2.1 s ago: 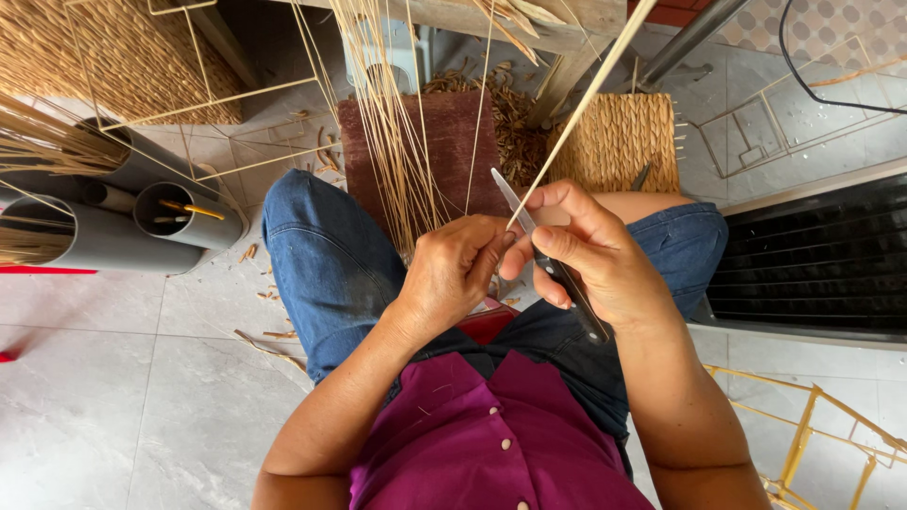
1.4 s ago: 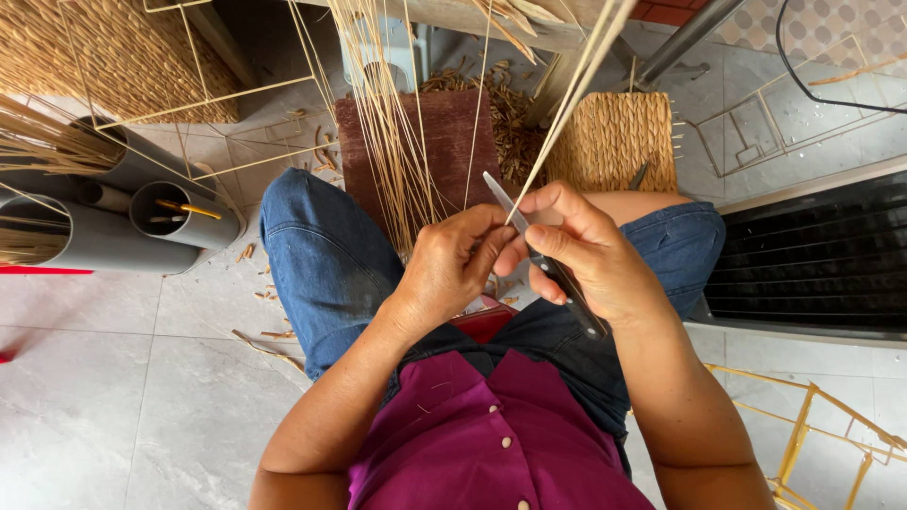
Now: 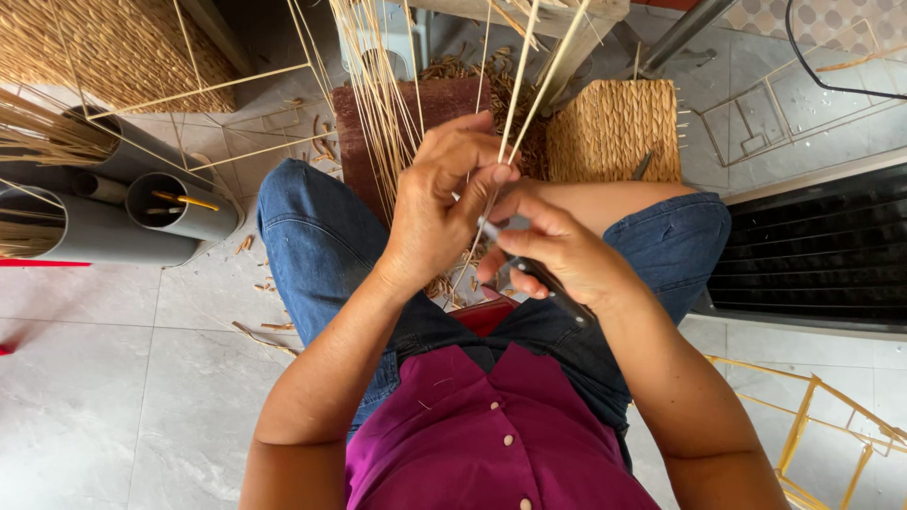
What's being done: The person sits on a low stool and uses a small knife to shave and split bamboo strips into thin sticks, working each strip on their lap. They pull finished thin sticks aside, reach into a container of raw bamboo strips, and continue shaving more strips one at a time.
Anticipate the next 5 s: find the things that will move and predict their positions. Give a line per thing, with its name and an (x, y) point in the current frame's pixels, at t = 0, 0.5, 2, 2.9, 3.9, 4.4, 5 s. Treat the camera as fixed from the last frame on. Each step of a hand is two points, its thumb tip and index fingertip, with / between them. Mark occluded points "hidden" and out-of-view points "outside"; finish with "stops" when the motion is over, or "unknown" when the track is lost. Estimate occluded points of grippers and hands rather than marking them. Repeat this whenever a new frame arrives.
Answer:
small black-handled knife: (529, 265) (526, 244) (518, 297) (516, 291) (489, 282) (535, 250) (576, 230)
thin bamboo strip: (510, 149) (496, 132) (404, 122) hidden hidden hidden hidden
thin bamboo strip: hidden hidden hidden (404, 104) (399, 102) (336, 162) (426, 240)
left hand: (510, 170)/(509, 167) (490, 152)/(486, 113) (402, 76)/(399, 58) (404, 61)/(405, 60) (387, 81)/(381, 59) (338, 166)/(335, 157) (447, 283)/(446, 260)
right hand: (506, 234)/(495, 225) (508, 221)/(498, 213) (504, 269)/(495, 267) (504, 264)/(493, 260) (457, 228)/(448, 228) (524, 222)/(513, 208) (555, 209)/(542, 202)

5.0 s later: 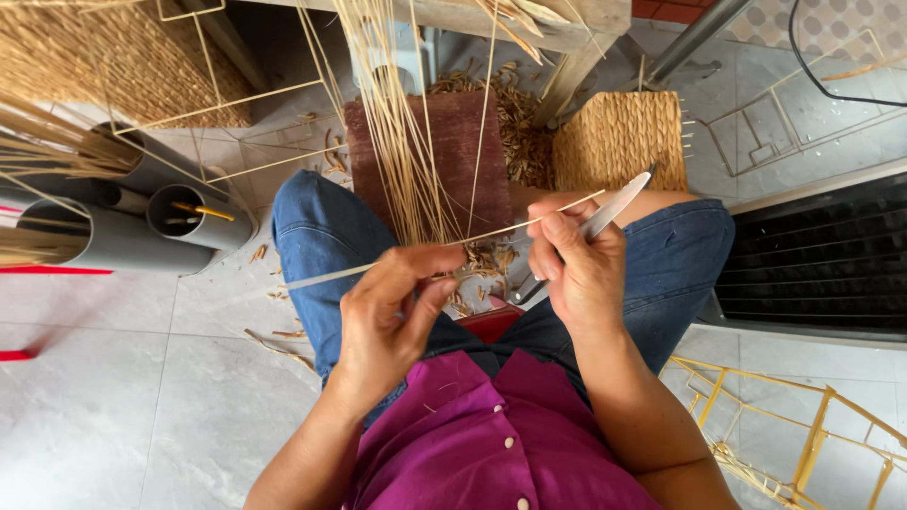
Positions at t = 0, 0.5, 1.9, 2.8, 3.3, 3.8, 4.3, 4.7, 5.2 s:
small black-handled knife: (580, 238) (646, 222) (497, 275) (551, 259) (500, 313) (511, 286) (536, 325) stops
thin bamboo strip: (432, 248) (465, 268) (442, 135) (390, 288) (368, 314) (362, 313) (370, 340) (374, 341) (376, 332)
left hand: (452, 289)/(452, 267) (454, 287)/(454, 270) (386, 199)/(385, 196) (433, 275)/(432, 258) (464, 275)/(483, 237) (459, 280)/(477, 251) (498, 296)/(506, 265) (505, 301)/(510, 269) (506, 296)/(513, 266)
right hand: (559, 217)/(546, 210) (625, 193)/(613, 192) (471, 271)/(476, 278) (518, 244)/(506, 240) (495, 281)/(462, 280) (519, 275)/(486, 254) (560, 323)/(525, 255) (561, 327)/(530, 260) (564, 330)/(537, 261)

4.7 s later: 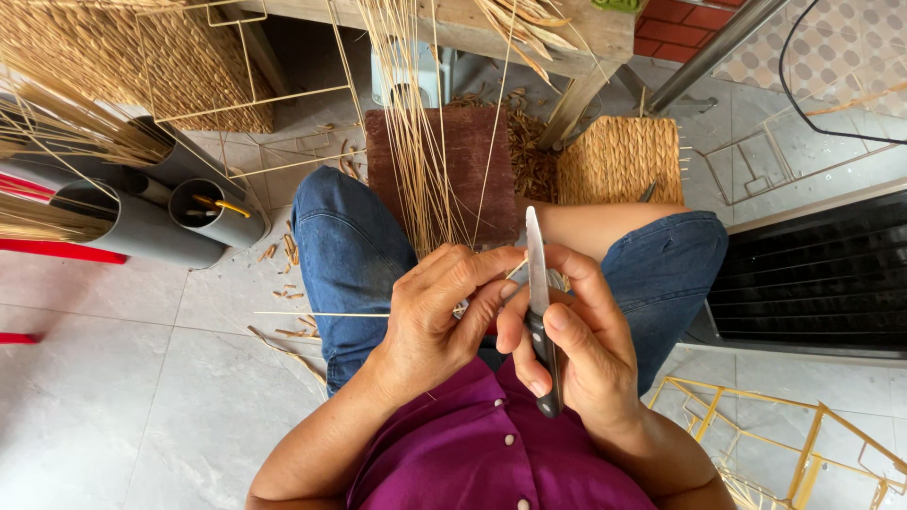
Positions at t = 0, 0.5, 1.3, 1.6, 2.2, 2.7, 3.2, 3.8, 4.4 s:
left hand: (511, 285)/(518, 251) (512, 280)/(520, 247) (520, 279)/(524, 250) (519, 281)/(521, 248) (532, 283)/(526, 249) (528, 276)/(526, 250) (514, 267)/(520, 246) stops
right hand: (563, 308)/(536, 247) (566, 309)/(542, 248) (567, 312)/(545, 252) (565, 314)/(542, 254) (564, 310)/(539, 257) (565, 304)/(544, 250) (565, 307)/(539, 246) (566, 301)/(538, 252) (565, 288)/(538, 239)

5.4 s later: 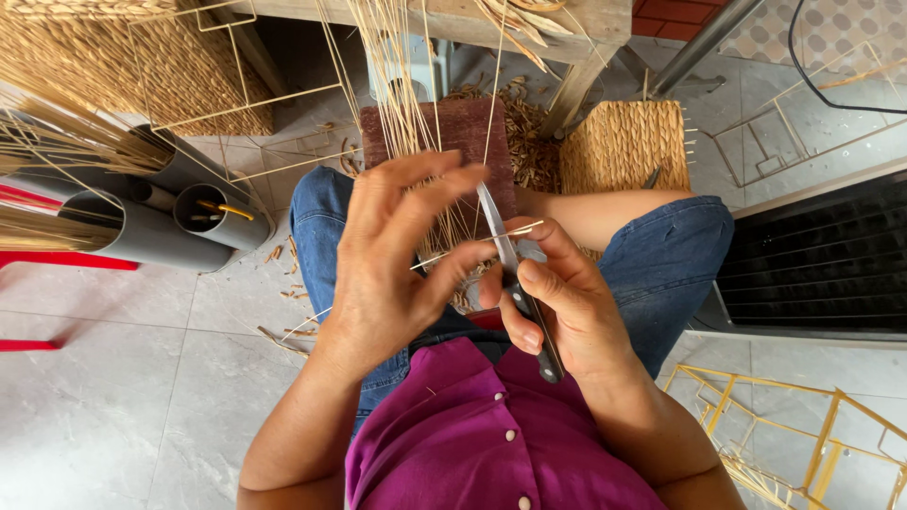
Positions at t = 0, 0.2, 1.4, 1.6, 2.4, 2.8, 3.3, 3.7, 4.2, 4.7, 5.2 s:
small black-handled knife: (516, 280) (514, 281) (478, 270) (456, 270) (514, 254) (488, 317) (507, 298) (521, 300) (525, 286) (526, 282) (574, 251)
thin bamboo strip: (418, 265) (419, 267) (513, 167) (487, 172) (519, 161) (446, 120) (413, 124) hidden hidden hidden hidden
thin bamboo strip: (495, 96) (495, 96) (495, 96) (495, 96) (495, 96) (495, 96) (495, 96) (495, 96) (512, 101) (460, 100) (321, 147)
left hand: (489, 253)/(474, 201) (518, 227)/(513, 212) (580, 83)/(580, 78) outside (529, 143)/(529, 149) (424, 38)/(435, 51) (417, 110)/(420, 100) (483, 149)/(473, 133) (517, 187)/(520, 185) (461, 98)/(468, 93) (281, 136)/(286, 130)
right hand: (531, 265)/(506, 235) (527, 259)/(500, 227) (473, 244)/(452, 231) (457, 248)/(442, 240) (504, 221)/(492, 216) (473, 294)/(465, 294) (499, 277)/(493, 275) (510, 267)/(500, 266) (520, 255)/(511, 252) (507, 255)/(505, 261) (585, 232)/(560, 225)

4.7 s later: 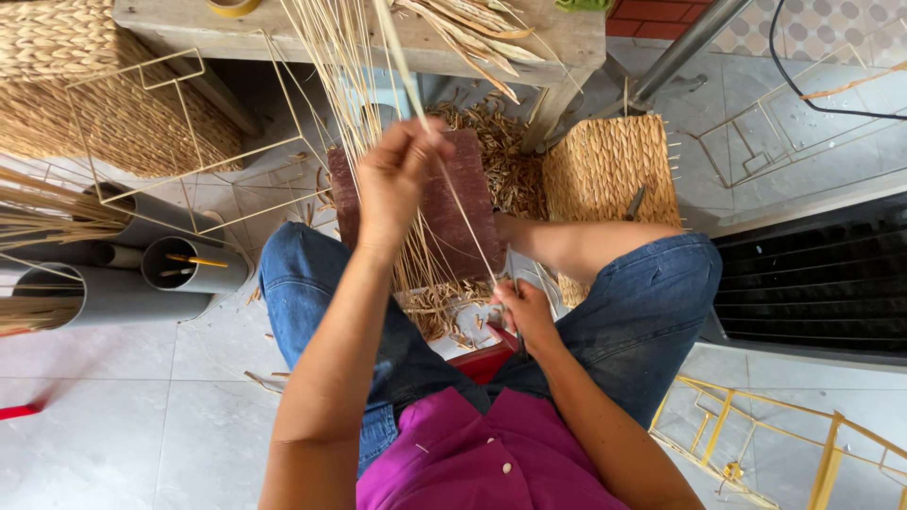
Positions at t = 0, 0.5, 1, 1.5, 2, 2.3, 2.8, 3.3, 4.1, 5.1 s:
small black-handled knife: (516, 309) (563, 281) (562, 287) (558, 279) (529, 270) (556, 261) (508, 269) (510, 291) (552, 346) (536, 342)
thin bamboo strip: (431, 142) (288, 204) (313, 237) (288, 239) (287, 288) (256, 332) (443, 193) (474, 276) (518, 307) (506, 308)
left hand: (432, 139)/(440, 133) (244, 194)/(250, 186) (258, 224)/(265, 217) (232, 231)/(242, 221) (306, 285)/(306, 271) (215, 310)/(220, 300) (473, 248)/(475, 232) (485, 248)/(485, 222) (527, 300)/(526, 266) (505, 298)/(505, 281)
right hand: (495, 282)/(493, 288) (572, 262)/(546, 254) (565, 271)/(564, 233) (558, 262)/(560, 232) (524, 223)/(519, 207) (557, 207)/(551, 202) (495, 277)/(486, 271) (512, 277)/(490, 269) (570, 328)/(546, 262) (548, 323)/(525, 266)

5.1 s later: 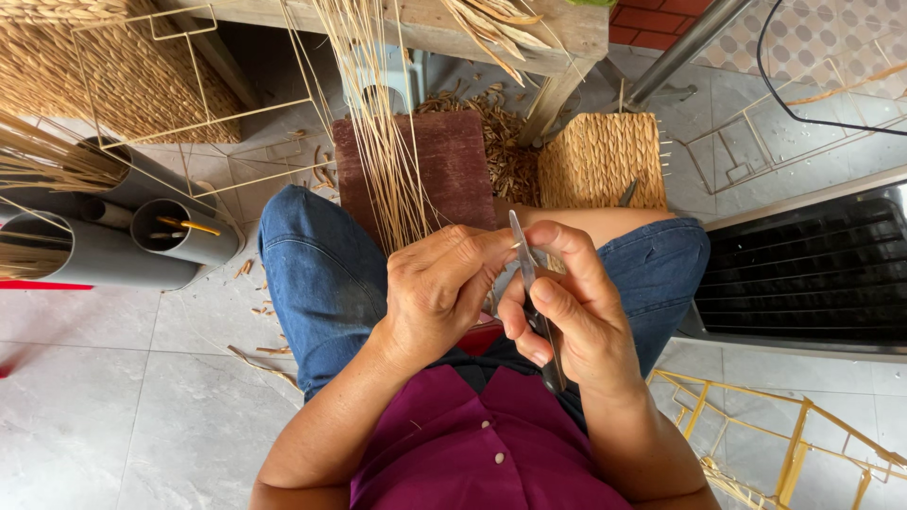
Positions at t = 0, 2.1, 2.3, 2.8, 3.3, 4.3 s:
small black-handled knife: (536, 300) (522, 297) (523, 285) (518, 264) (481, 282) (499, 258)
thin bamboo strip: (516, 248) hidden (314, 207) (500, 216) (448, 218) (467, 196)
right hand: (549, 281)/(528, 229) (510, 262)/(505, 256) (509, 253)/(493, 250) (497, 240)/(482, 247) (456, 269)/(441, 269) (475, 245)/(469, 251)

